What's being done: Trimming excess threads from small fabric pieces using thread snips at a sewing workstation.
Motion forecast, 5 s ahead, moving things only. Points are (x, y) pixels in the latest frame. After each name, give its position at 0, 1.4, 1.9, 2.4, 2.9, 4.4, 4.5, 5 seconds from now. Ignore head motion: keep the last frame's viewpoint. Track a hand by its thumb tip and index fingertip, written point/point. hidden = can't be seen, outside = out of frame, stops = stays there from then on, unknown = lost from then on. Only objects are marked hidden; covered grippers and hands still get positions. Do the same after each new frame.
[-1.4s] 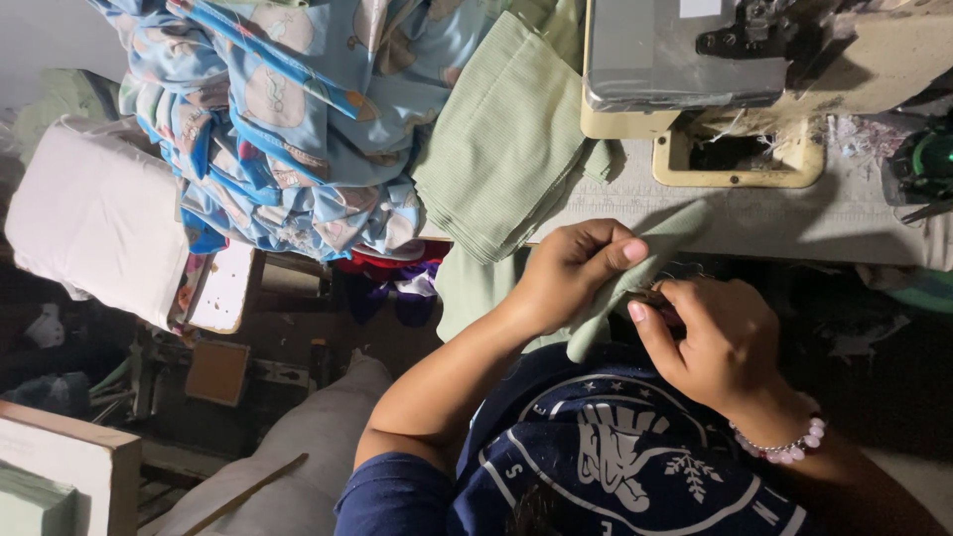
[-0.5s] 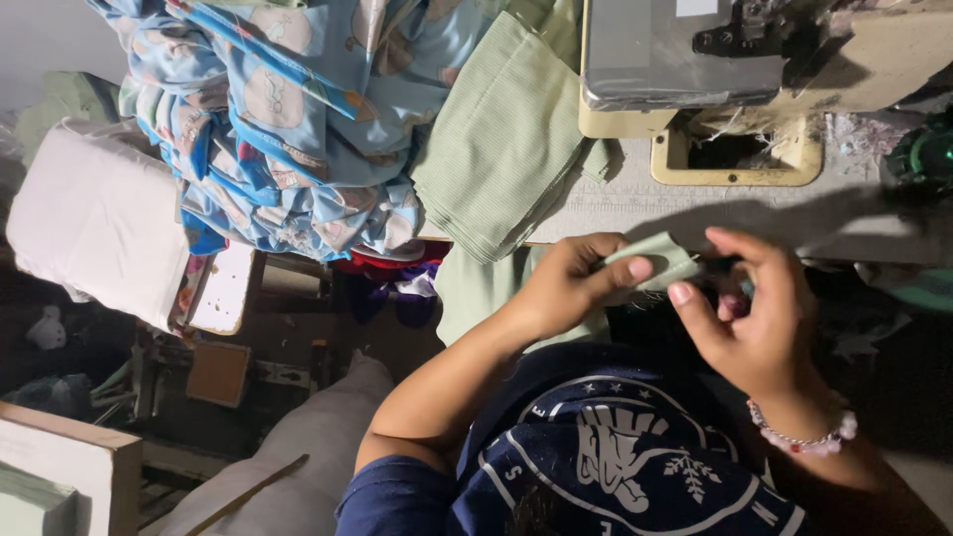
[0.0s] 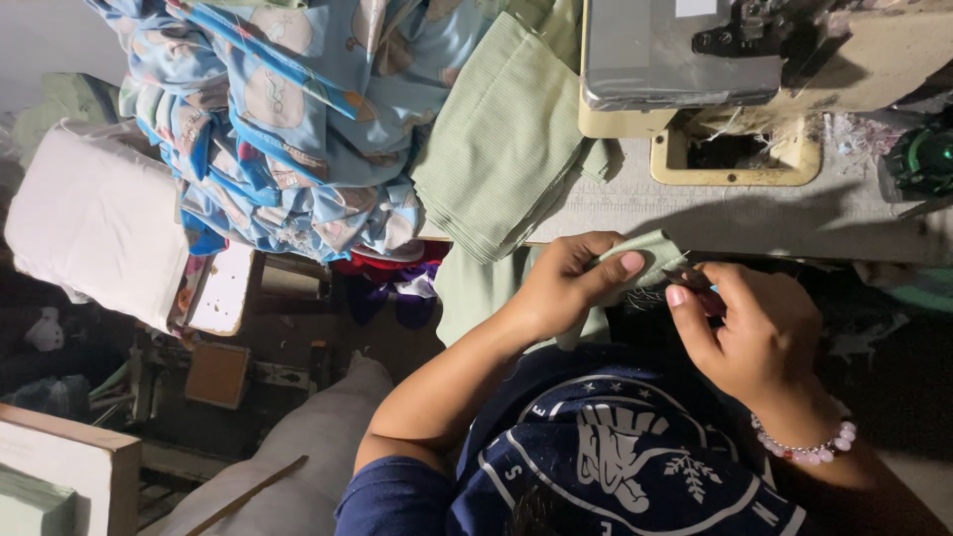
small light green fabric piece: (643, 262) (674, 278) (650, 266) (644, 269) (652, 268) stops
thread snips: (700, 289) hidden (724, 311) (725, 305) (733, 303) (690, 306) stops
left hand: (639, 258)/(613, 283) (665, 264)/(660, 278) (651, 248)/(628, 277) (657, 261)/(633, 287) (643, 265)/(607, 291) (646, 265)/(605, 295) stops
right hand: (678, 290)/(694, 282) (687, 356)/(711, 352) (680, 303)/(698, 283) (673, 290)/(680, 266) (691, 299)/(716, 270) (673, 307)/(688, 296) stops

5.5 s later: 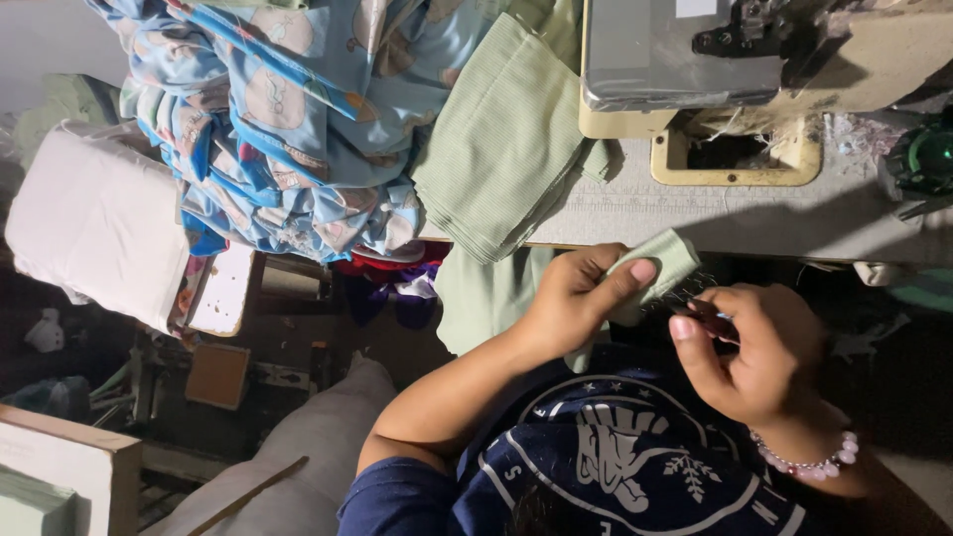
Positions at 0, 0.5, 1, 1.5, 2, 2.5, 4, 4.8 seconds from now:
small light green fabric piece: (658, 268) (654, 268) (657, 265) (675, 283) (640, 253) (644, 260) (650, 268) (647, 254)
thread snips: (706, 319) (687, 306) (684, 306) (701, 327) (742, 314) (849, 307) (682, 300) (712, 314)
left hand: (649, 268)/(617, 302) (645, 267)/(616, 299) (647, 273)/(610, 301) (663, 289)/(642, 314) (635, 249)/(620, 283) (636, 251)/(610, 284) (644, 271)/(613, 300) (641, 257)/(605, 289)
right hand: (679, 324)/(694, 303) (668, 312)/(689, 298) (668, 311)/(687, 297) (673, 328)/(690, 315) (689, 294)/(695, 279) (799, 306)/(798, 304) (670, 305)/(688, 293) (667, 310)/(674, 292)

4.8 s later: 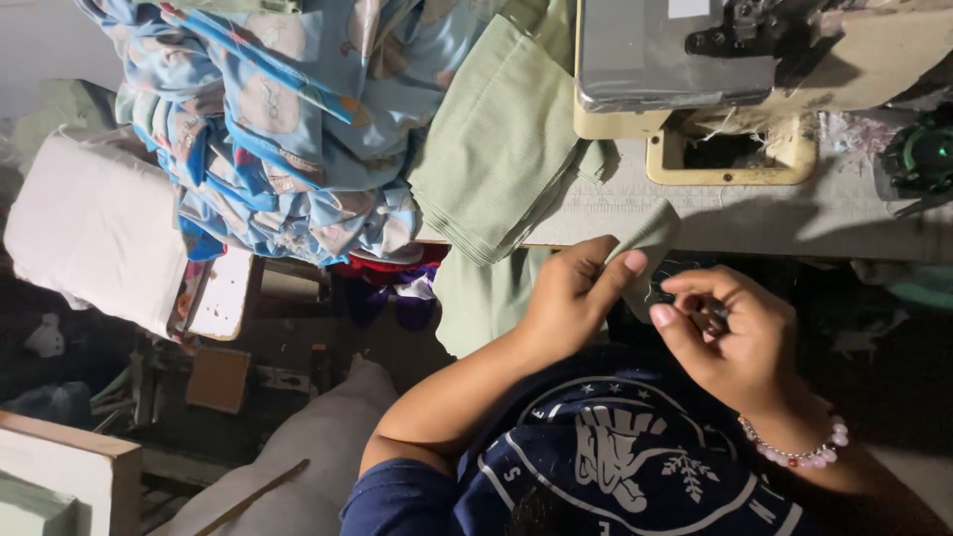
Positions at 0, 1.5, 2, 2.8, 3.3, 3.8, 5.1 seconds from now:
small light green fabric piece: (643, 253) (665, 321) (649, 270) (655, 271) (674, 282) (649, 258) (629, 292)
thread snips: (709, 313) (712, 284) (751, 304) (696, 313) (703, 316) (710, 320) (779, 306)
left hand: (637, 256)/(601, 289) (661, 331)/(650, 316) (640, 268)/(624, 299) (647, 281)/(619, 307) (656, 271)/(630, 301) (651, 274)/(624, 295) (637, 280)/(607, 298)
right hand: (664, 309)/(671, 291) (684, 293)/(674, 291) (714, 298)/(725, 269) (678, 317)/(691, 303) (705, 354)/(731, 351) (675, 301)/(668, 305) (729, 288)/(748, 267)

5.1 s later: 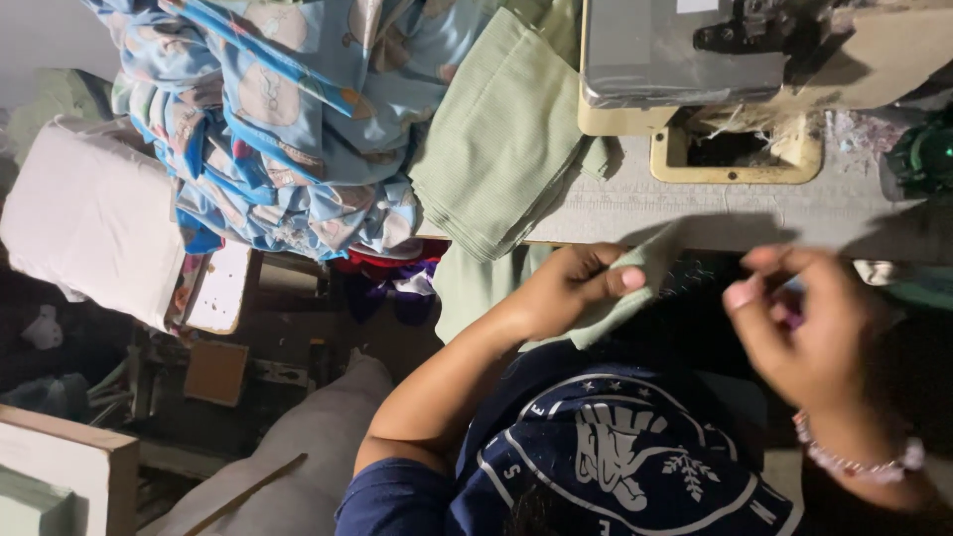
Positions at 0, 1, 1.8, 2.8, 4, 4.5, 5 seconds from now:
small light green fabric piece: (633, 290) (654, 278) (634, 278) (633, 284) (631, 281) (624, 280) (647, 271)
thread snips: (783, 304) (683, 311) (671, 309) (669, 305) (715, 321) (776, 322) (755, 317)
left hand: (641, 278)/(610, 296) (655, 279)/(632, 298) (649, 264)/(608, 286) (647, 271)/(638, 283) (648, 258)/(619, 285) (645, 260)/(629, 284) (659, 274)/(618, 290)
right hand: (733, 285)/(752, 264) (661, 312)/(678, 309) (652, 313)/(665, 311) (655, 300)/(668, 301) (675, 299)/(682, 280) (728, 336)/(718, 346) (661, 340)/(660, 351)

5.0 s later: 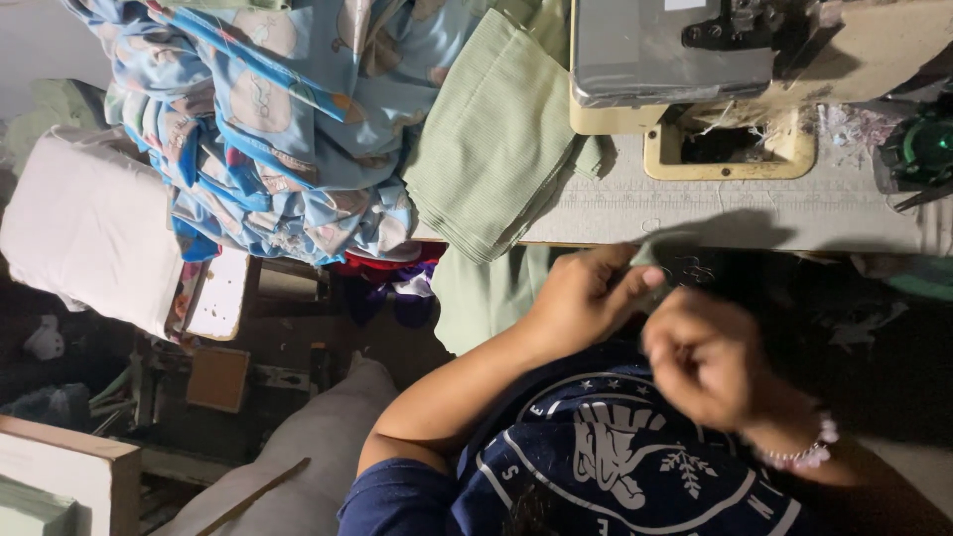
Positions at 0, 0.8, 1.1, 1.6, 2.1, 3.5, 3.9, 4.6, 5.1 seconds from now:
small light green fabric piece: (643, 271) (633, 295) (645, 278) (645, 278) (644, 278) (643, 279) (648, 287) (654, 292) (654, 292)
thread snips: (751, 316) (723, 310) (692, 302) (684, 296) (684, 296) (682, 299) (683, 301) (695, 316) (694, 317)
left hand: (655, 273)/(615, 290) (638, 275)/(611, 295) (641, 279)/(606, 299) (643, 287)/(629, 287) (643, 286)/(623, 289) (646, 282)/(629, 295) (648, 285)/(631, 303) (657, 291)/(647, 303) (657, 292)/(642, 304)
right hand: (657, 339)/(657, 351) (689, 303)/(703, 283) (674, 300)/(692, 301) (675, 298)/(706, 319) (676, 300)/(704, 321) (674, 300)/(704, 324) (674, 297)/(693, 316) (681, 314)/(694, 324) (678, 313)/(686, 317)

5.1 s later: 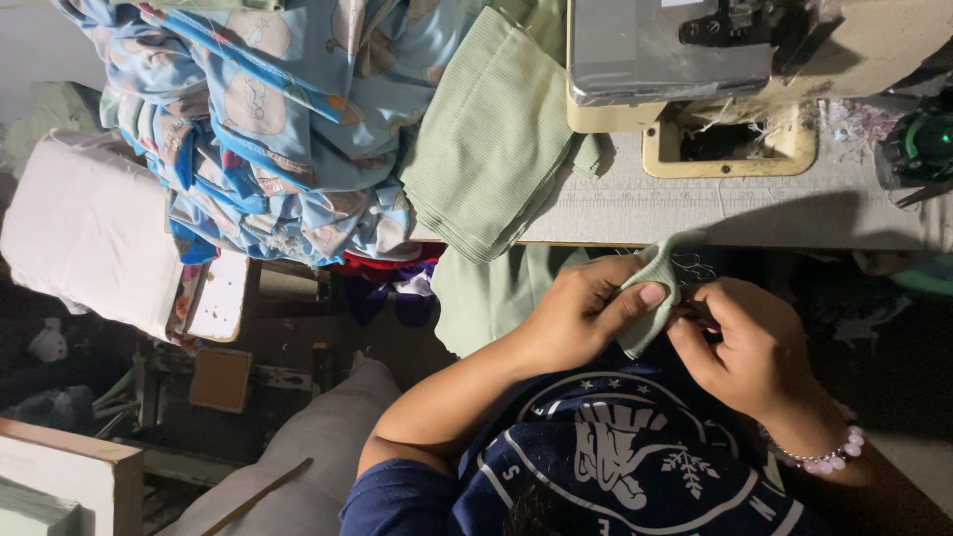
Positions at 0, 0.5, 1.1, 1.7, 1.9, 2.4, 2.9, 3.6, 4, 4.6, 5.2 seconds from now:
small light green fabric piece: (652, 292) (656, 293) (635, 265) (647, 283) (637, 277) (631, 294) (654, 295) (632, 278) (635, 294) (624, 318) (633, 290)
thread snips: (694, 316) (701, 320) (728, 328) (740, 319) (745, 316) (702, 315) (721, 315) (705, 310) (706, 337) (722, 336) (740, 335)
left hand: (656, 292)/(640, 303) (661, 297)/(645, 303) (632, 263)/(617, 289) (647, 272)/(621, 284) (645, 275)/(619, 294) (650, 284)/(624, 299) (647, 309)/(642, 308) (623, 264)/(621, 286) (632, 270)/(636, 286) (638, 294)/(649, 299) (619, 289)/(613, 281)
right hand: (677, 312)/(686, 316) (678, 317)/(683, 320) (676, 321)/(685, 307) (657, 383)/(663, 398) (690, 299)/(690, 288) (671, 302)/(668, 291) (692, 319)/(696, 339) (663, 286)/(672, 272) (667, 320)/(665, 320) (662, 352)/(659, 353) (675, 329)/(692, 307)

